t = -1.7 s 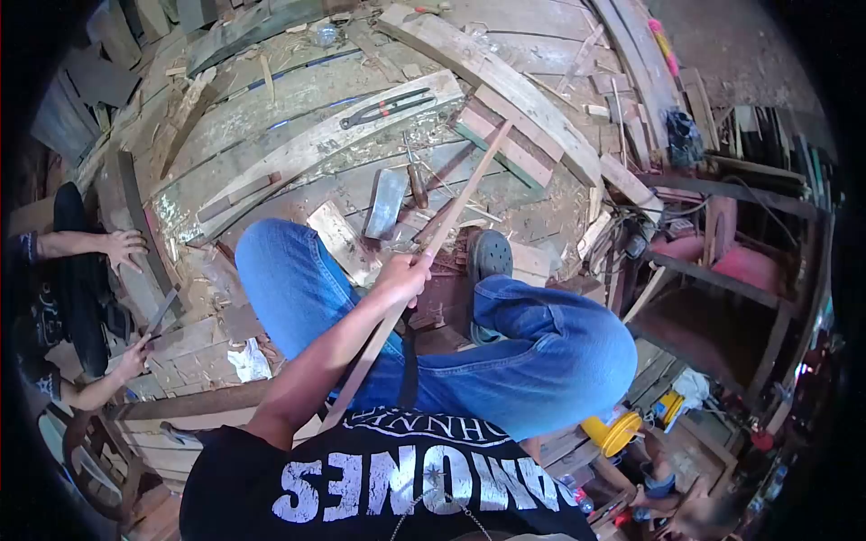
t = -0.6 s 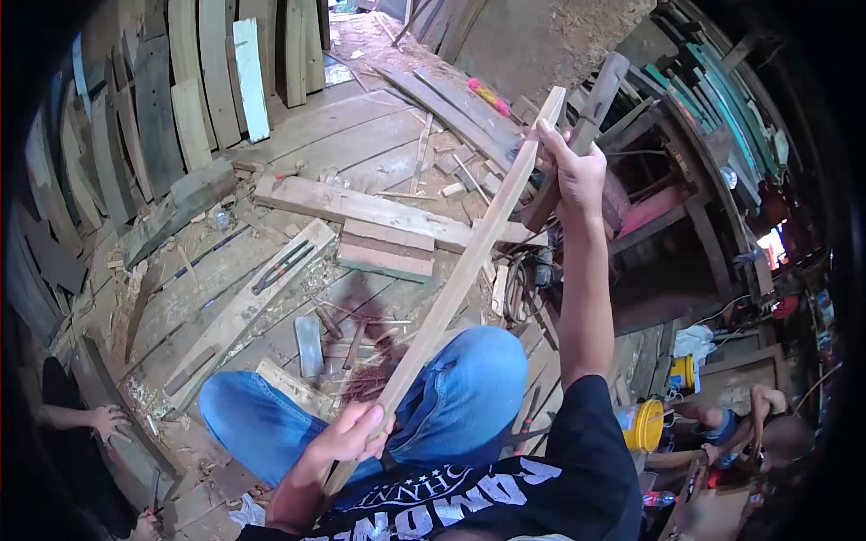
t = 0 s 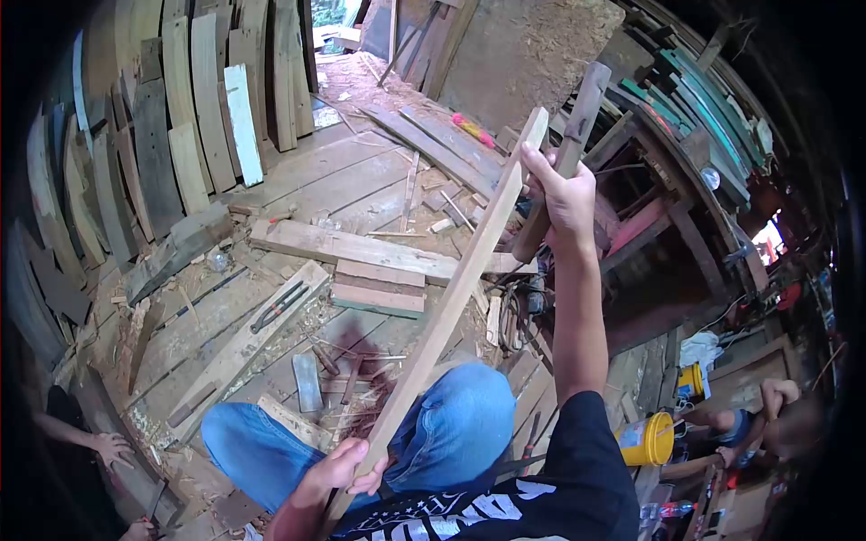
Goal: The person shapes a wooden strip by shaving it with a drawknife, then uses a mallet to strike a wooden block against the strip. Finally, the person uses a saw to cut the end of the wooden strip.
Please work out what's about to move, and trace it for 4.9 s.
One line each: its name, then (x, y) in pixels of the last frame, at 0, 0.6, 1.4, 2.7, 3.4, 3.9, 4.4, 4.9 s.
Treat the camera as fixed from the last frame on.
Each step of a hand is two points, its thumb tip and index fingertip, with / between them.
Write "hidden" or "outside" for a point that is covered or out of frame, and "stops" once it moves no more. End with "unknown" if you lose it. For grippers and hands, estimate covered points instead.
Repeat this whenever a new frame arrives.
long pale wooden strip: (444, 316) (450, 313) (401, 265) (398, 292) (292, 397) (271, 382) stops
long knife with wooden handle: (566, 160) (576, 146) (595, 107) (561, 152) (369, 244) (334, 211) (288, 184) (296, 185)
left hand: (361, 440)/(379, 470) (357, 434)/(361, 483) (275, 450)/(269, 468) (301, 446)/(286, 452) (291, 386)/(308, 401) (271, 394)/(290, 406) (268, 396)/(287, 390) (273, 396)/(289, 398)
right hand: (528, 146)/(547, 160) (551, 129)/(551, 139) (580, 80)/(553, 76) (552, 141)/(519, 113) (354, 248)/(360, 246) (320, 210)/(339, 225) (279, 193)/(297, 191) (284, 194)/(306, 188)

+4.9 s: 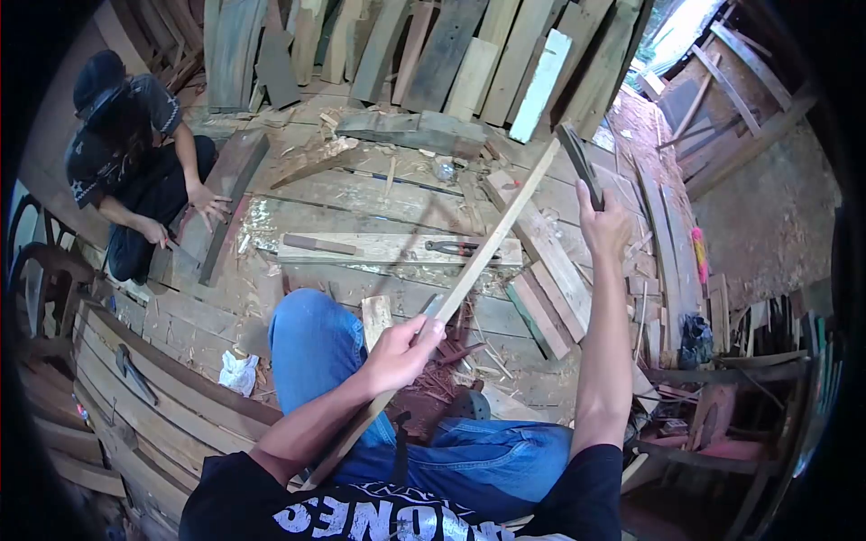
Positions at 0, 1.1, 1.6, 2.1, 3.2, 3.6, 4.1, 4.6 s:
long pale wooden strip: (444, 311) (468, 311) (472, 320) (489, 289) (519, 276) (520, 273) (511, 280) (475, 302)
long knife with wooden handle: (591, 187) (614, 169) (632, 161) (632, 157) (643, 174) (646, 174) (636, 175) (619, 204)
left hand: (435, 325)/(440, 336) (442, 339)/(436, 371) (434, 333)/(421, 386) (428, 324)/(425, 390) (425, 302)/(443, 367) (433, 304)/(447, 362) (440, 317)/(452, 352) (448, 317)/(456, 348)
right hand: (581, 184)/(594, 195) (601, 150)/(597, 152) (627, 137)/(609, 129) (612, 139)/(598, 135) (633, 150)/(624, 159) (629, 150)/(624, 159) (620, 151)/(614, 159) (597, 199)/(601, 199)

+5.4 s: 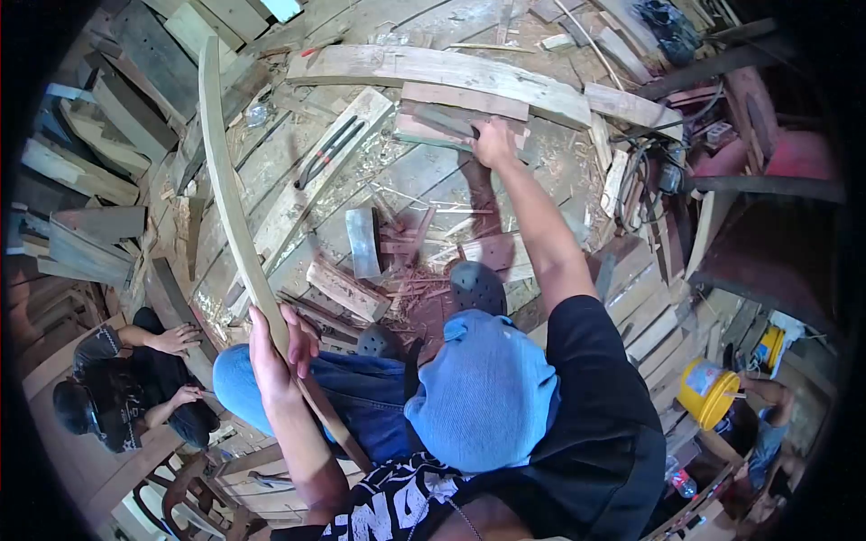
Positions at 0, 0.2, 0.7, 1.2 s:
long pale wooden strip: (252, 277) (254, 255) (242, 255) (302, 254)
long knife with wooden handle: (467, 128) (469, 134) (483, 147) (483, 147)
left hand: (243, 309)/(289, 316) (247, 297)/(292, 305) (224, 278)/(270, 270) (288, 182)/(314, 207)
right hand: (472, 140)/(476, 125) (473, 145)/(478, 129) (588, 300)/(606, 289) (545, 407)/(554, 412)

